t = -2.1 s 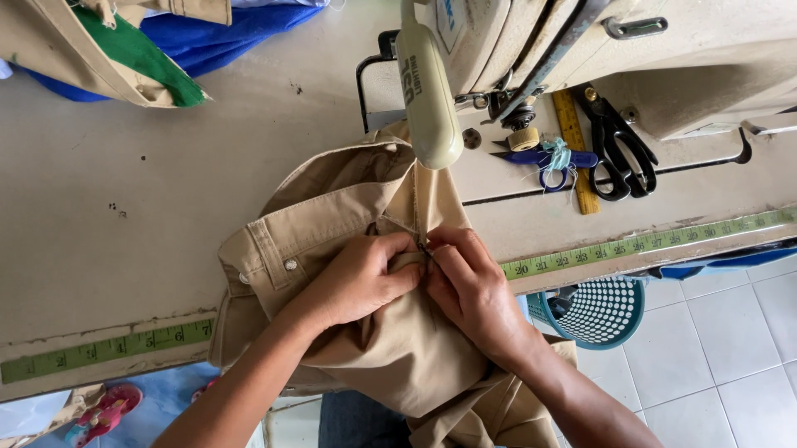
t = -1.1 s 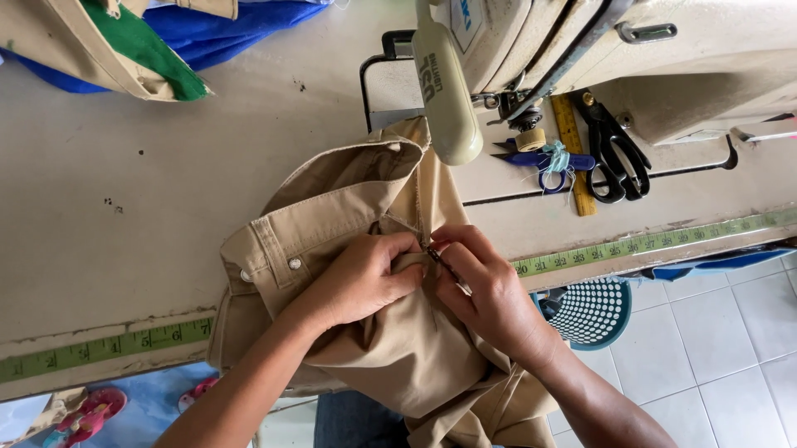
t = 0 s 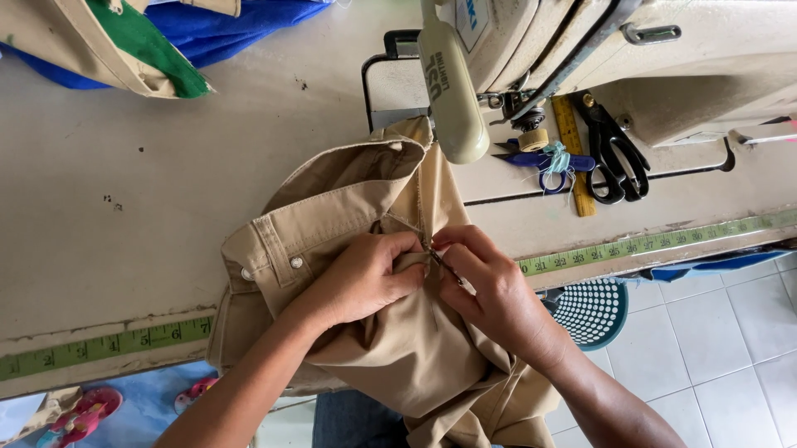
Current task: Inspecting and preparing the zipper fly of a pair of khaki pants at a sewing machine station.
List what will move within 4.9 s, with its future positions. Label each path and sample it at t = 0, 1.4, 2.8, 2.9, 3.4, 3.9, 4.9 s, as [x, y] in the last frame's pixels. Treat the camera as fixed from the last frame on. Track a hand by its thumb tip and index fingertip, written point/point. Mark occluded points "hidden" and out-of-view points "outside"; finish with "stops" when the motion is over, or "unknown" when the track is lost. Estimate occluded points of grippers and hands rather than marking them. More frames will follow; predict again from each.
small metal razor blade: [441, 261] [439, 262] [464, 230] [464, 228] [476, 236] [447, 246] [459, 256]
left hand: [424, 269]/[424, 265] [427, 270]/[425, 266] [431, 259]/[437, 250] [429, 262]/[435, 252] [431, 255]/[436, 253] [432, 262]/[435, 257] [434, 285]/[423, 286]
right hand: [440, 272]/[447, 274] [437, 272]/[445, 277] [466, 234]/[464, 242] [463, 230]/[461, 241] [471, 245]/[476, 257] [443, 254]/[456, 259] [450, 267]/[468, 275]

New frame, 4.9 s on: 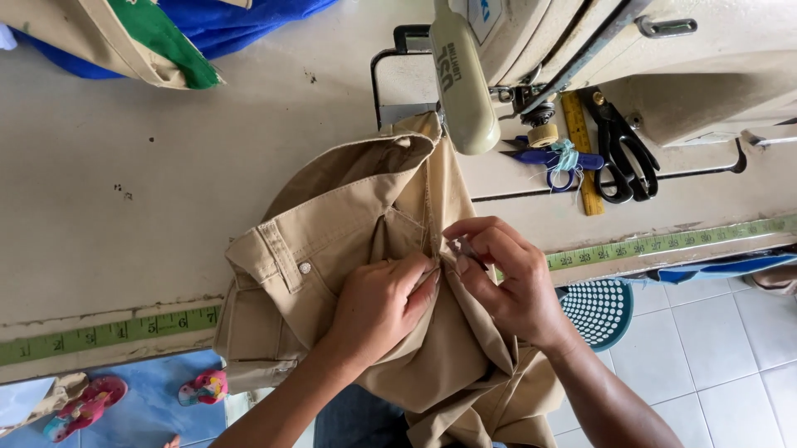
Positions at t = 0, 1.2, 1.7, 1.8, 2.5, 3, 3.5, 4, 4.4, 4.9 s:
small metal razor blade: [464, 249] [459, 253] [470, 247] [469, 250] [481, 239] [464, 260] [464, 271] [474, 280] [472, 273] [466, 274]
left hand: [439, 278]/[428, 279] [433, 278]/[435, 281] [446, 268]/[448, 274] [447, 270]/[445, 275] [451, 268]/[450, 271] [451, 274]/[441, 290] [449, 276]/[442, 294] [449, 287]/[450, 283] stops
right hand: [456, 260]/[474, 269] [461, 259]/[460, 266] [469, 253]/[476, 259] [469, 256]/[477, 262] [478, 252]/[478, 263] [466, 266]/[467, 272] [468, 278]/[464, 272] [477, 288]/[477, 288] stops

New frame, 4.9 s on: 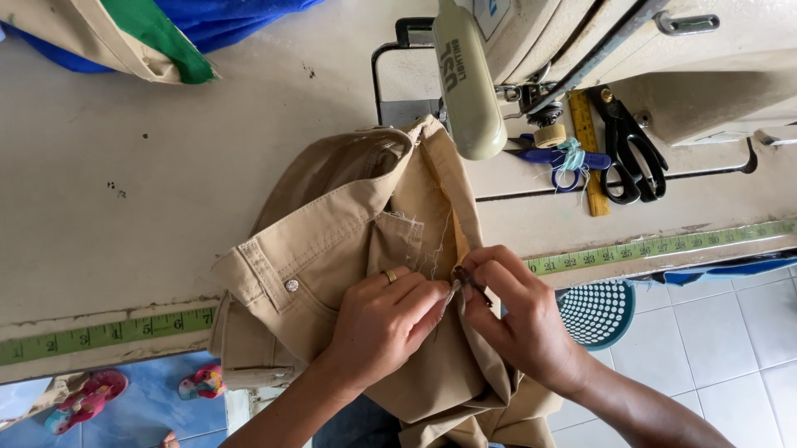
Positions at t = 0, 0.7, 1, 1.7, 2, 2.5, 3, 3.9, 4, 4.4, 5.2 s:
khaki pants: [391, 276] [392, 278] [389, 277] [394, 277] [387, 254] [389, 237] [392, 250] [399, 276] [394, 277] [401, 278] [382, 256]
small metal razor blade: [466, 277] [472, 276] [474, 279] [466, 215] [452, 175] [488, 233] [528, 296] [564, 362] [525, 361] [527, 251] [422, 219]
left hand: [446, 292]/[445, 292] [444, 294]/[441, 297] [437, 293]/[433, 299] [429, 268]/[428, 271] [422, 230]/[424, 230] [436, 172]/[428, 176] [428, 205]/[422, 210] [415, 202]/[400, 218] [440, 246]/[424, 246] [425, 239]/[421, 244] [416, 253]/[403, 269]
right hand: [474, 290]/[479, 293] [476, 287]/[484, 290] [479, 290]/[487, 293] [462, 218]/[470, 222] [456, 186]/[458, 178] [468, 154]/[473, 146] [527, 307]/[517, 303] [573, 378]/[563, 362] [529, 369]/[531, 377] [525, 272]/[529, 265] [437, 225]/[448, 231]

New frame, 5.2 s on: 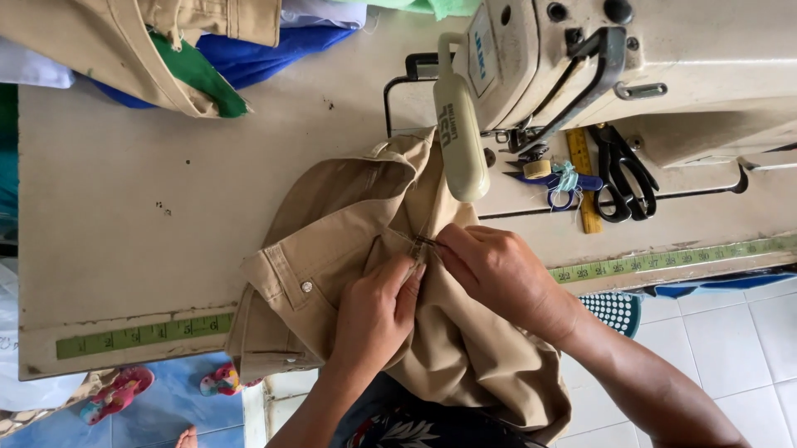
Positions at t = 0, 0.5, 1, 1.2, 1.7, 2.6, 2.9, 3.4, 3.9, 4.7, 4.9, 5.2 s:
khaki pants: [392, 274] [387, 274] [386, 272] [385, 272] [385, 274] [385, 272] [385, 270] [373, 273] [390, 279] [384, 275] stops
small metal razor blade: [427, 241] [423, 244] [423, 246] [424, 251] [425, 256] [435, 265] [427, 270] [439, 342] [449, 380] [416, 284] [420, 294] [421, 297]
left hand: [422, 271]/[410, 285] [419, 275]/[408, 289] [418, 286]/[404, 303] [420, 286]/[402, 304] [416, 296]/[398, 316] [415, 325]/[398, 335] [414, 323]/[394, 337] [377, 300]/[374, 314] [429, 281]/[414, 274] [408, 302]/[405, 322] [388, 323]/[401, 328] [401, 313]/[403, 329]
right hand: [440, 247]/[450, 252] [438, 250]/[447, 253] [438, 258]/[445, 258] [436, 259]/[449, 264] [437, 265]/[447, 265] [448, 272]/[458, 274] [439, 278]/[449, 277] [448, 354]/[436, 332] [460, 393]/[461, 391] [434, 293]/[442, 295] [431, 297]/[450, 311] [434, 305]/[445, 308]

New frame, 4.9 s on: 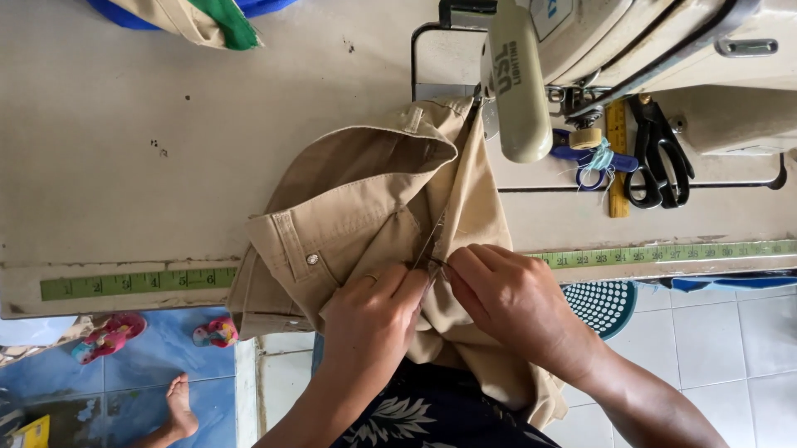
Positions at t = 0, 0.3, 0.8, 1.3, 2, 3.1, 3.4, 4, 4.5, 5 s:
khaki pants: [397, 240] [397, 242] [396, 243] [393, 246] [391, 251] stops
small metal razor blade: [437, 264] [439, 268] [441, 274] [441, 281] [434, 296] [456, 300] [457, 303] [447, 318] [446, 323] [448, 329]
left hand: [398, 291]/[413, 299] [414, 283]/[416, 299] [414, 293]/[409, 319] [406, 305]/[408, 332] [418, 328]/[405, 352] [431, 336]/[426, 346] [436, 342]/[432, 355] [424, 360]/[421, 372] [425, 372]/[418, 387] [432, 392]/[422, 403]
right hand: [449, 268]/[469, 285] [452, 277]/[463, 281] [460, 280]/[474, 293] [456, 287]/[475, 302] [444, 303]/[468, 320] [467, 312]/[471, 315] [464, 312]/[466, 315] [461, 321]/[471, 325] [464, 324]/[484, 336] [461, 331]/[478, 337]

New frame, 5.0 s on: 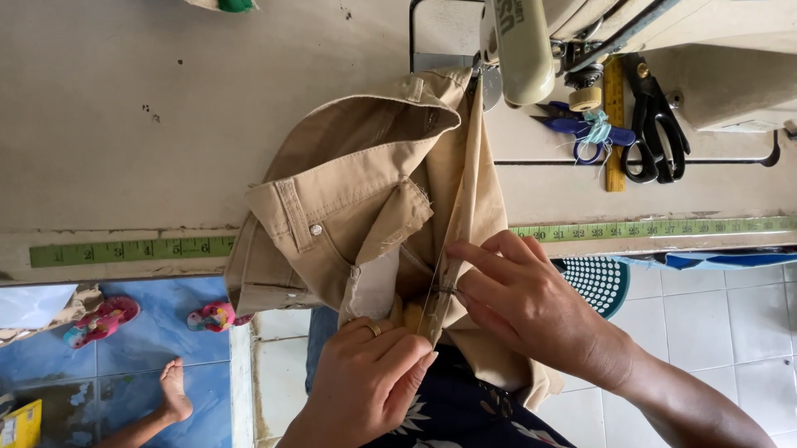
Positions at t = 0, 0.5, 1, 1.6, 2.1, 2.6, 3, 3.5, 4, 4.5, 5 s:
khaki pants: [394, 218] [394, 219] [395, 222] [396, 226] [394, 227] [395, 229] [395, 229] [398, 230] [403, 234] [407, 230] [413, 231]
small metal razor blade: [448, 291] [466, 281] [461, 294] [459, 312] [457, 318] [461, 323] [467, 321] [465, 330] [472, 327] [474, 335] [474, 343]
left hand: [434, 350]/[423, 362] [419, 351]/[424, 298] [439, 327]/[441, 339] [433, 343]/[445, 345] [424, 352]/[439, 357] [414, 368]/[437, 370] [408, 381]/[434, 378] [408, 385]/[423, 393] [460, 370]/[439, 388] [462, 384]/[437, 411] [467, 399]/[434, 425]
right hand: [462, 292]/[479, 299] [478, 288]/[461, 271] [475, 307]/[469, 290] [471, 314]/[484, 318] [471, 317]/[488, 325] [478, 326]/[485, 327] [491, 326]/[493, 325] [491, 337]/[488, 333] [488, 341]/[474, 331] [488, 343]/[495, 346] [483, 353]/[502, 354]

